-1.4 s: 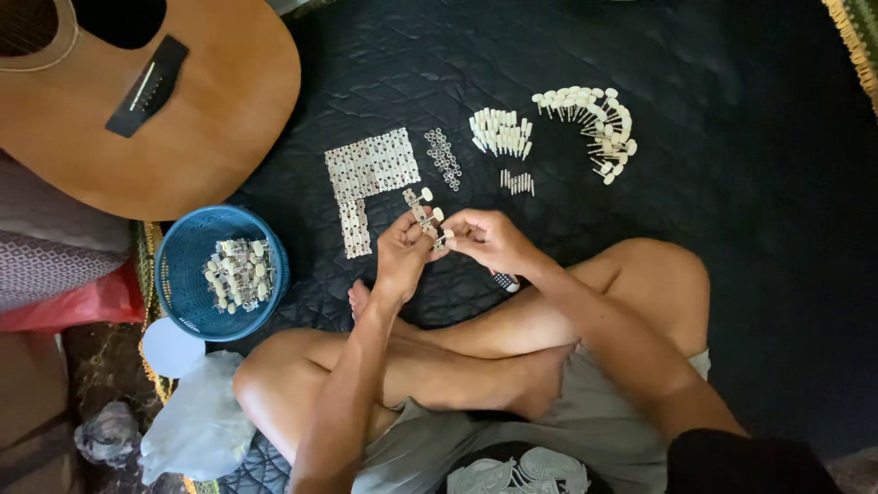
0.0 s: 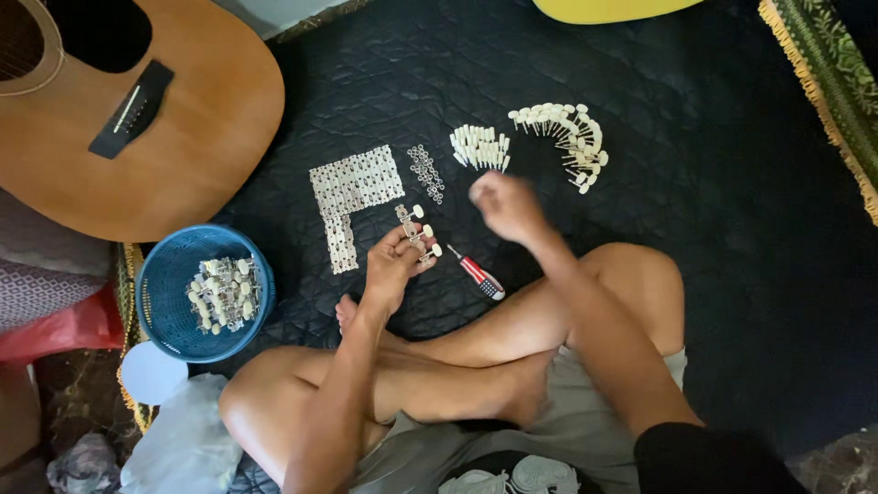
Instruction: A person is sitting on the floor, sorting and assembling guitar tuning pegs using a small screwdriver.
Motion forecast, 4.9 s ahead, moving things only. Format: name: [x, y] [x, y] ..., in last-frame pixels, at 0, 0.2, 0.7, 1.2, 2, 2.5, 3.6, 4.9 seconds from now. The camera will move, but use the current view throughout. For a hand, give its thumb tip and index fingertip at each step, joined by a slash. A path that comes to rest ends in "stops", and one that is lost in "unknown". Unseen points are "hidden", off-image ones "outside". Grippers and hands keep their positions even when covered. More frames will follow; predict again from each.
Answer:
three-peg guitar tuner assembly: [418, 235] [409, 231] [412, 232] [408, 233] [423, 234] [442, 267] [431, 259] [421, 251]
small metal tuner post: hidden hidden hidden [509, 193] [449, 234] [456, 254] [436, 235] hidden
left hand: [422, 248]/[419, 226] [413, 240]/[412, 223] [418, 241]/[412, 226] [420, 240]/[410, 224] [420, 237]/[419, 229] [451, 272]/[453, 267] [436, 245]/[445, 247] [422, 246]/[430, 241]
right hand: [475, 196]/[473, 195] [531, 177]/[528, 169] [517, 201]/[514, 191] [514, 199]/[519, 186] [449, 234]/[445, 234] [466, 246]/[460, 252] [435, 243]/[426, 238] [441, 217]/[439, 212]

